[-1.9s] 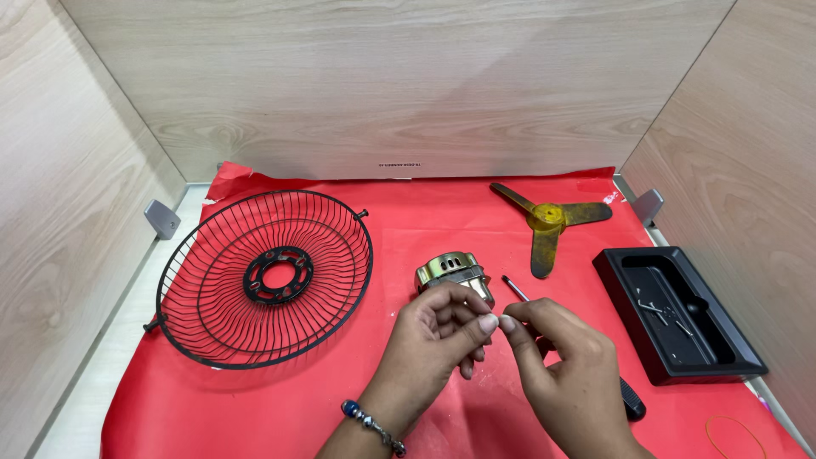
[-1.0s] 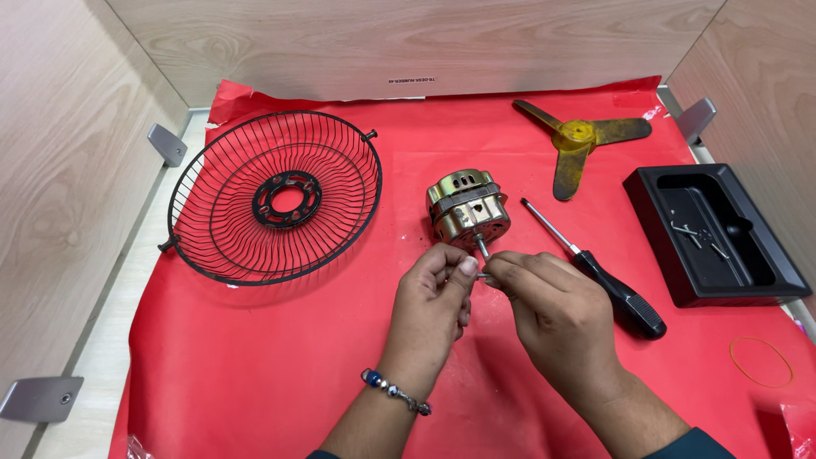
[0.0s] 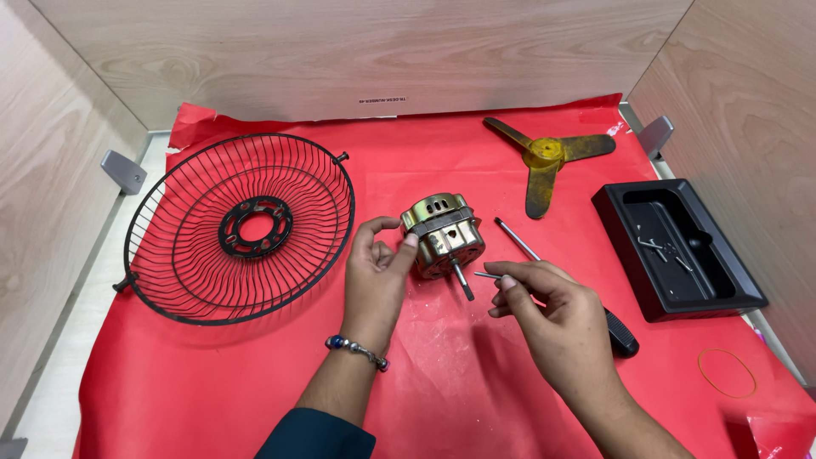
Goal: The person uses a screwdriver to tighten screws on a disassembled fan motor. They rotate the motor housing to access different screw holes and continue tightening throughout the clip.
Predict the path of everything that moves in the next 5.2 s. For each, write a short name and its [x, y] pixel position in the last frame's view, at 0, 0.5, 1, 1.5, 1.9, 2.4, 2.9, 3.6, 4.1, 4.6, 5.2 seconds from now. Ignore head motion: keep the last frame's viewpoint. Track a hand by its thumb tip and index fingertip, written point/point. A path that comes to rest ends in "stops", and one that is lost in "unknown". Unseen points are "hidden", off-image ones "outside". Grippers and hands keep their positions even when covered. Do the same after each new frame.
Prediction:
metal fan motor: [442, 235] [438, 241] [431, 246] [458, 249] [479, 256] [486, 252] [487, 255] [492, 265] [495, 262] [494, 251] [482, 254]
long silver screw: [487, 275] [502, 256] [513, 260] [487, 253] [488, 260] hidden hidden hidden hidden hidden [516, 253]
left hand: [412, 243]/[402, 231] [415, 250]/[406, 234] [412, 230]/[414, 216] [460, 227]/[458, 215] [488, 235]/[481, 229] [496, 235]/[486, 228] [492, 227]/[486, 228] [494, 232]/[490, 232] [493, 243]/[502, 208] [480, 241]/[495, 211] [464, 236]/[483, 179]
right hand: [507, 281]/[488, 270] [522, 262]/[505, 250] [533, 267]/[517, 256] [506, 271]/[497, 255] [494, 273]/[492, 261] [490, 270]/[492, 269] [497, 272]/[498, 264] [495, 263]/[505, 244] [497, 252]/[494, 221] [507, 255]/[503, 256] [524, 238]/[519, 241]

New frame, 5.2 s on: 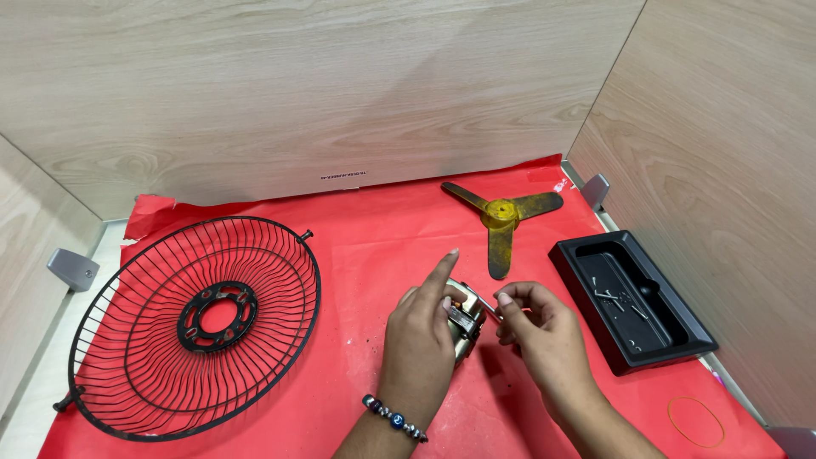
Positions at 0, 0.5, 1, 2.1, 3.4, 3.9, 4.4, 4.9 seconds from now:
metal fan motor: [462, 319] [458, 299] [431, 323] [458, 311] [451, 313] stops
long silver screw: [495, 312] hidden hidden hidden [464, 300] stops
left hand: [443, 303]/[455, 248] [488, 316]/[435, 238] [449, 339]/[452, 252] [484, 321]/[457, 288] [479, 323]/[440, 267] [477, 324]/[445, 267] [476, 323]/[446, 273] [477, 323]/[447, 275]
right hand: [500, 297]/[495, 300] [500, 315]/[483, 314] [485, 310]/[478, 310] [474, 303]/[470, 306] [468, 292]/[464, 294] [462, 288]/[467, 291] [466, 292]/[464, 288] [463, 294]/[462, 296]

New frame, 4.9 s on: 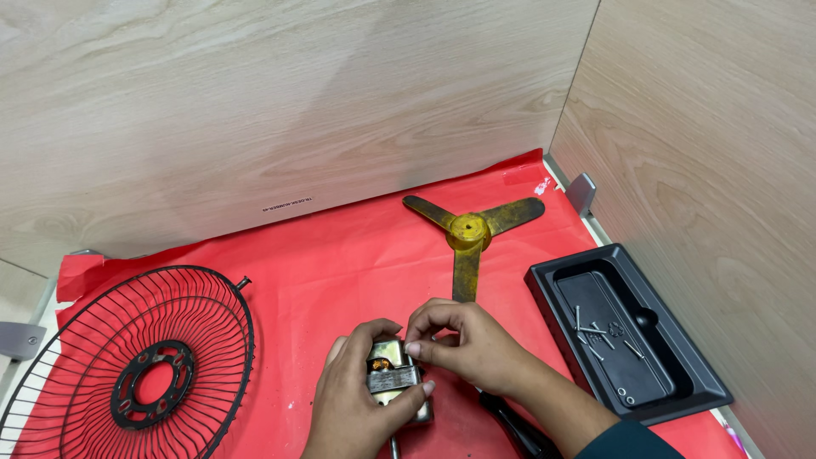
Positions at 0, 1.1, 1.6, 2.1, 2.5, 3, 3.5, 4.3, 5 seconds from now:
long silver screw: [412, 361] hidden hidden hidden hidden hidden hidden [417, 351] [417, 342]
left hand: [426, 387]/[393, 326] [430, 388]/[392, 332] [411, 375]/[400, 339] [408, 373]/[401, 337] [421, 381]/[402, 343] [426, 382]/[400, 339] [422, 380]/[386, 312] [433, 387]/[389, 315] [431, 381]/[388, 321]
right hand: [410, 351]/[413, 351] [401, 346]/[406, 345] [399, 362]/[412, 354] [394, 368]/[394, 353] [417, 343]/[418, 313] [405, 339]/[406, 336] [409, 344]/[412, 340] [412, 342]/[413, 335] [411, 329]/[416, 329]

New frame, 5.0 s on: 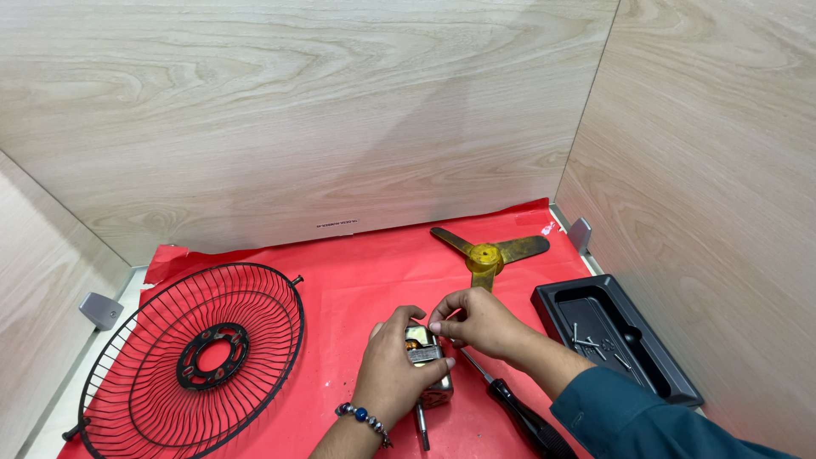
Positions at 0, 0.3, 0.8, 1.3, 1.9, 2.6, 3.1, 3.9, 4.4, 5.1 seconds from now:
left hand: [450, 366]/[417, 317] [448, 368]/[418, 318] [449, 370]/[416, 319] [449, 369]/[416, 321] [449, 368]/[424, 325] [442, 369]/[425, 330] [445, 371]/[428, 332] [441, 369]/[417, 333] stops

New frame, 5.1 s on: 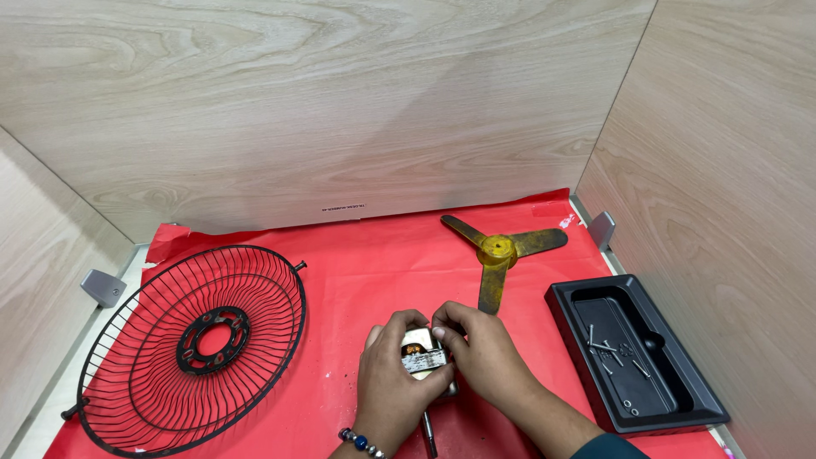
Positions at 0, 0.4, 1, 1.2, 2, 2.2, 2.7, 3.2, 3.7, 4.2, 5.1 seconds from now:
left hand: [448, 367]/[423, 328] [449, 366]/[419, 324] [453, 375]/[417, 325] [456, 371]/[417, 321] [443, 367]/[417, 325] [446, 366]/[415, 322] [459, 367]/[419, 321] [450, 362]/[418, 314] [451, 360]/[409, 306] [459, 366]/[411, 309] [452, 362]/[409, 315]
right hand: [435, 329]/[435, 329] [436, 339]/[439, 335] [436, 335]/[433, 343] [435, 332]/[436, 333] [436, 333]/[444, 335] [437, 335]/[441, 331] [440, 332]/[440, 331] [433, 326]/[439, 321] [434, 331]/[446, 344] stops

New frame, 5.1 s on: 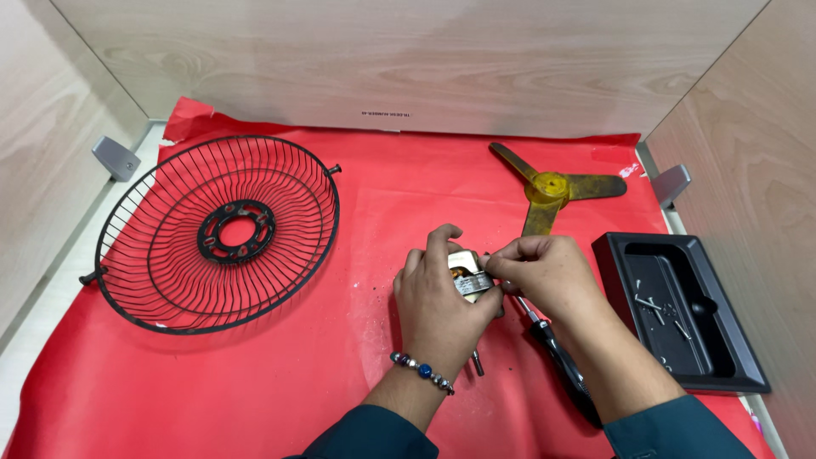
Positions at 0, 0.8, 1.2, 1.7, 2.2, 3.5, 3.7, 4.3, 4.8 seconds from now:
metal fan motor: [471, 282] [467, 282] [458, 279] [453, 279] [461, 283] stops
left hand: [495, 290]/[457, 234] [501, 288]/[454, 235] [490, 290]/[452, 231] [494, 293]/[451, 230] [486, 293]/[473, 247] [490, 291]/[456, 233] [491, 290]/[453, 234] [492, 288]/[469, 247] [492, 290]/[461, 239]
right hand: [487, 262]/[488, 268] [474, 253]/[483, 261] [474, 252]/[479, 263] [477, 256]/[482, 270] [479, 257]/[483, 270] [464, 253]/[469, 262] [465, 255]/[468, 262] [474, 255]/[471, 258] [467, 258]/[469, 261]

